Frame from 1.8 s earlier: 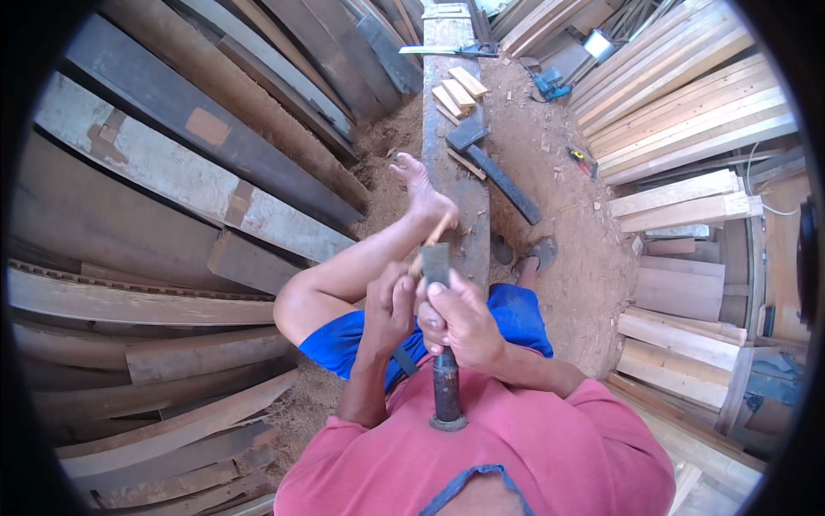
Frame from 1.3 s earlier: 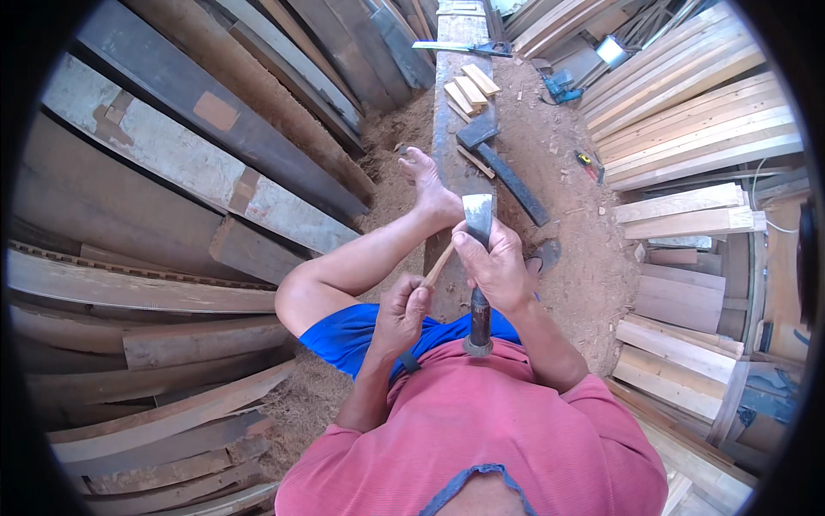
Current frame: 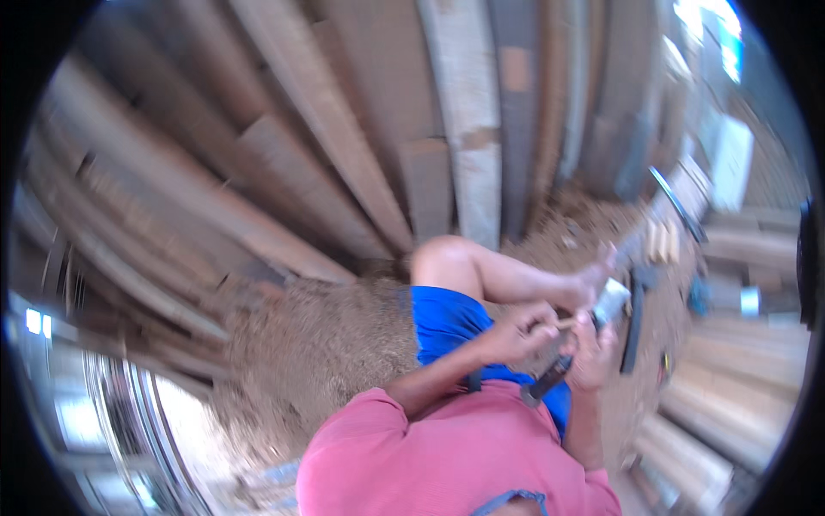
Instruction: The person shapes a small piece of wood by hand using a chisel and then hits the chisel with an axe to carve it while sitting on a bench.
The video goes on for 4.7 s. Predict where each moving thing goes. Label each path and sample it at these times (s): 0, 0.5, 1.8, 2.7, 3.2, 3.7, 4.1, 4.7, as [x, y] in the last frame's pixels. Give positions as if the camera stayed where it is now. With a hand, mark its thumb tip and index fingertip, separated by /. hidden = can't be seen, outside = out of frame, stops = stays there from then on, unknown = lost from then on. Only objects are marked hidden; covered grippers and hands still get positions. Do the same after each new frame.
chisel with dark handle: [575, 343] [562, 328] [585, 355] [539, 366] [544, 375] [587, 383] [536, 371] [583, 344]
thin wooden stick: [554, 325] [538, 324] [526, 318] [575, 278] [586, 286] [537, 311] [577, 281] [552, 325]
left hand: [549, 332]/[548, 328] [528, 332]/[529, 342] [514, 329]/[512, 342] [550, 281]/[556, 300] [556, 291]/[559, 304] [525, 315]/[522, 336] [552, 276]/[553, 299] [534, 306]/[542, 338]
right hand: [580, 317]/[580, 315] [564, 304]/[563, 298] [596, 318]/[590, 316] [564, 319]/[553, 315] [561, 334]/[547, 333] [613, 351]/[603, 347] [550, 326]/[541, 328] [595, 308]/[592, 301]

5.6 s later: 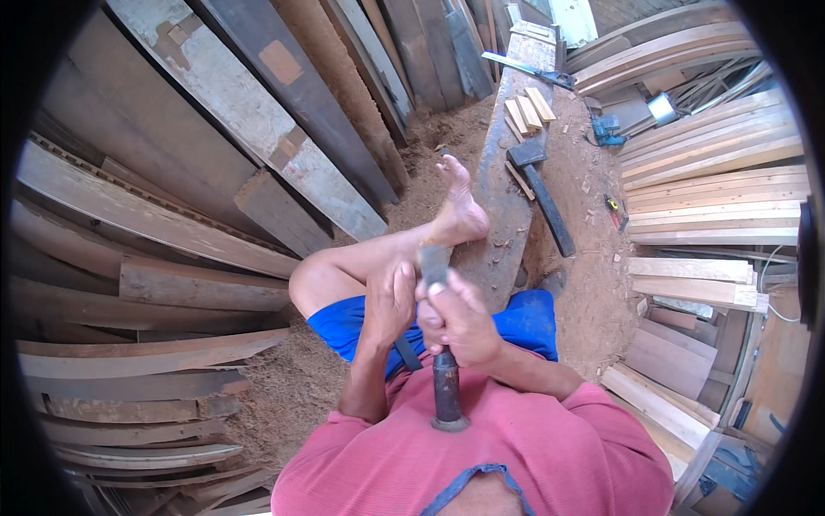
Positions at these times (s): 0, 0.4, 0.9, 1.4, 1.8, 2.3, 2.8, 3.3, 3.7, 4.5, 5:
chisel with dark handle: [442, 338] [462, 309] [441, 344] [486, 290] [479, 286] [445, 334] [496, 306] [446, 333] [448, 339] [440, 332] [446, 339]
thin wooden stick: [420, 258] [417, 256] [432, 232] [447, 267] [453, 267] [435, 245] [431, 279] [437, 234] [438, 242] [433, 223] [436, 240]
left hand: [409, 268]/[419, 281] [398, 263]/[425, 282] [408, 256]/[427, 279] [432, 289]/[433, 300] [442, 278]/[452, 291] [419, 264]/[435, 272] [419, 296]/[430, 311] [418, 245]/[436, 258] [419, 260]/[437, 264] [414, 237]/[430, 246] [418, 259]/[439, 263]
right hand: [436, 288]/[425, 294] [460, 253]/[447, 252] [430, 292]/[421, 299] [472, 247]/[471, 247] [470, 244]/[466, 243] [437, 277]/[426, 282] [500, 250]/[489, 248] [446, 271]/[431, 272] [443, 281]/[430, 289] [435, 275]/[422, 281] [440, 287]/[427, 296]

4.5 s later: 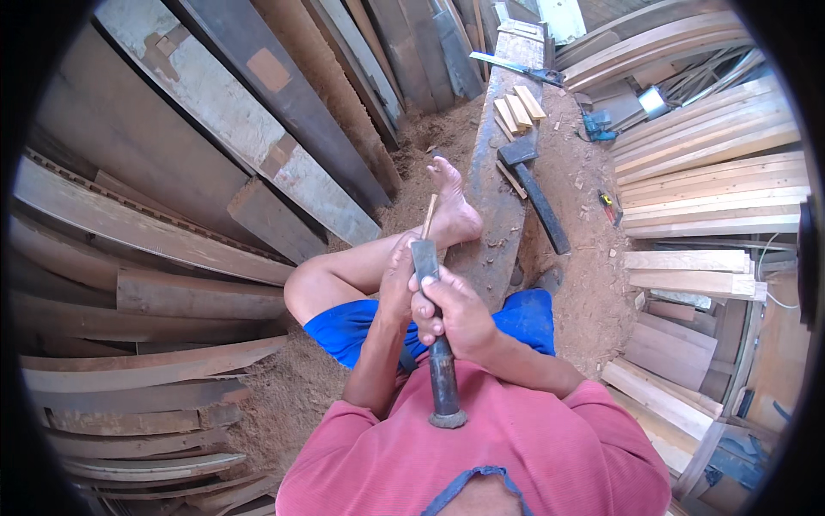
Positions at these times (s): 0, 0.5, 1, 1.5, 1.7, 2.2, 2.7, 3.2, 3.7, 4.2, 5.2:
chisel with dark handle: [437, 334] [443, 340] [484, 291] [490, 275] [478, 290] [460, 336] [463, 321] [441, 342] [458, 333] [468, 299] [516, 316]
thin wooden stick: [427, 224] [431, 242] [450, 266] [455, 273] [444, 253] [442, 266] [436, 239] [440, 231] [438, 260] [428, 238] [426, 295]
left hand: [409, 239]/[425, 248] [413, 262]/[434, 265] [435, 287]/[435, 292] [440, 279]/[453, 293] [432, 267]/[444, 282] [426, 291]/[434, 300] [414, 248]/[432, 263] [423, 248]/[432, 256] [416, 285]/[427, 292] [409, 246]/[434, 265] [410, 303]/[421, 329]
right hand: [430, 277]/[418, 284] [435, 289]/[422, 298] [477, 245]/[473, 246] [477, 237]/[474, 238] [486, 238]/[474, 234] [465, 284]/[450, 288] [466, 263]/[454, 265] [429, 288]/[417, 294] [460, 285]/[445, 295] [475, 243]/[462, 242] [533, 264]/[517, 266]

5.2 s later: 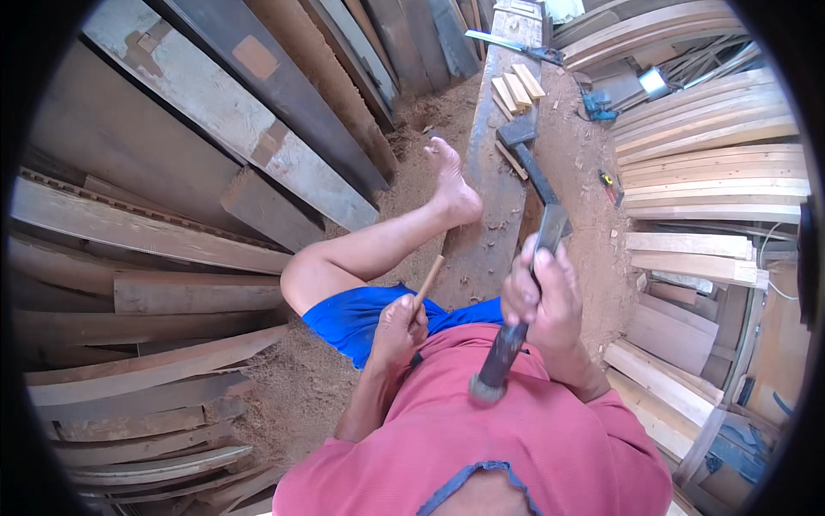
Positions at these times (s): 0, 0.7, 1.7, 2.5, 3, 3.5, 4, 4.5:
chisel with dark handle: [520, 310] [487, 263] [450, 338] [435, 334] [481, 281] [464, 288] [438, 338] [472, 313]
thin wooden stick: [425, 286] [450, 266] [434, 223] [422, 213] [422, 264] [426, 243] [420, 224] [399, 254]
left hand: [409, 295]/[421, 321] [432, 270]/[453, 295] [408, 247]/[438, 257] [395, 239]/[420, 260] [400, 274]/[412, 309] [412, 252]/[431, 271] [401, 257]/[419, 260] [389, 268]/[412, 288]
right hand: [537, 256]/[520, 258] [471, 219]/[470, 229] [437, 284]/[425, 296] [419, 277]/[411, 289] [472, 230]/[459, 225] [474, 229]/[459, 224] [423, 284]/[412, 291] [471, 251]/[460, 254]

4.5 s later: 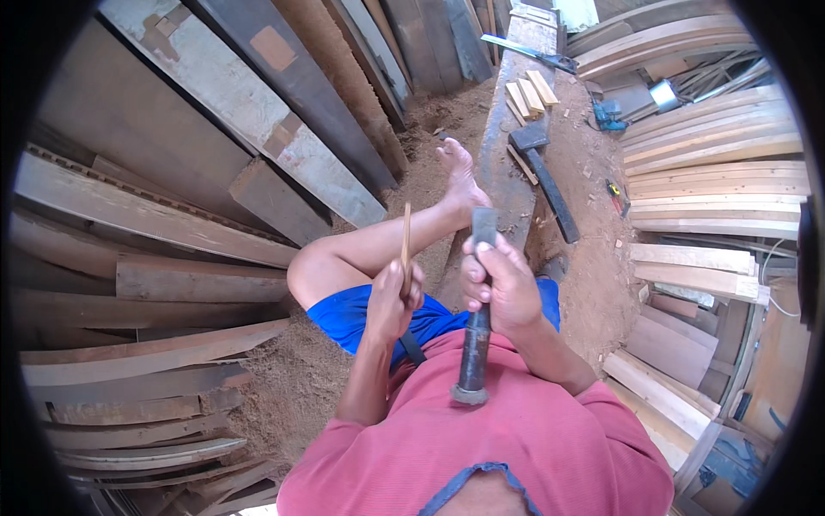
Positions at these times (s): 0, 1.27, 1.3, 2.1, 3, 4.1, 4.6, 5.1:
chisel with dark handle: [478, 308] [467, 298] [463, 302] [477, 315] [504, 274] [458, 323] [505, 324] [459, 330]
thin wooden stick: [406, 249] [423, 220] [423, 220] [425, 274] [456, 256] [444, 241] [433, 296] [446, 235]
left hand: [395, 263]/[417, 283] [402, 227]/[431, 243] [402, 223]/[430, 237] [410, 282]/[421, 308] [439, 276]/[434, 279] [430, 266]/[443, 267] [416, 300]/[428, 312] [420, 255]/[440, 274]
right hand: [478, 247]/[467, 250] [469, 233]/[456, 235] [458, 240]/[446, 244] [484, 257]/[473, 261] [489, 230]/[491, 238] [456, 266]/[442, 270] [513, 269]/[499, 274] [452, 270]/[441, 278]

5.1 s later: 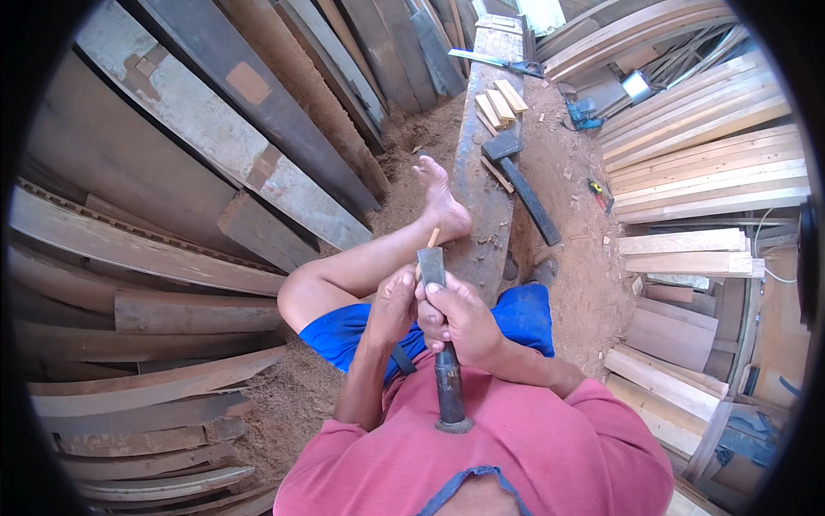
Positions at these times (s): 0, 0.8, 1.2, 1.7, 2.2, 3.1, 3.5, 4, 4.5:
chisel with dark handle: [443, 341] [513, 290] [456, 328] [465, 331] [495, 270] [449, 339] [457, 320] [480, 327] [445, 341]
thin wooden stick: [427, 250] [479, 275] [462, 221] [436, 265] [458, 276] [446, 225] [424, 228] [429, 284] [438, 231]
left hand: [403, 272]/[424, 288] [465, 275]/[474, 295] [443, 238]/[455, 256] [422, 273]/[437, 289] [444, 275]/[458, 299] [423, 261]/[435, 273] [402, 246]/[425, 266] [406, 291]/[419, 316] [410, 262]/[431, 272]
right hand: [433, 283]/[422, 292] [507, 246]/[500, 246] [463, 268]/[451, 266] [474, 278]/[459, 282] [483, 234]/[478, 237] [452, 291]/[440, 299] [456, 267]/[446, 270] [483, 291]/[471, 297] [434, 294]/[425, 303]

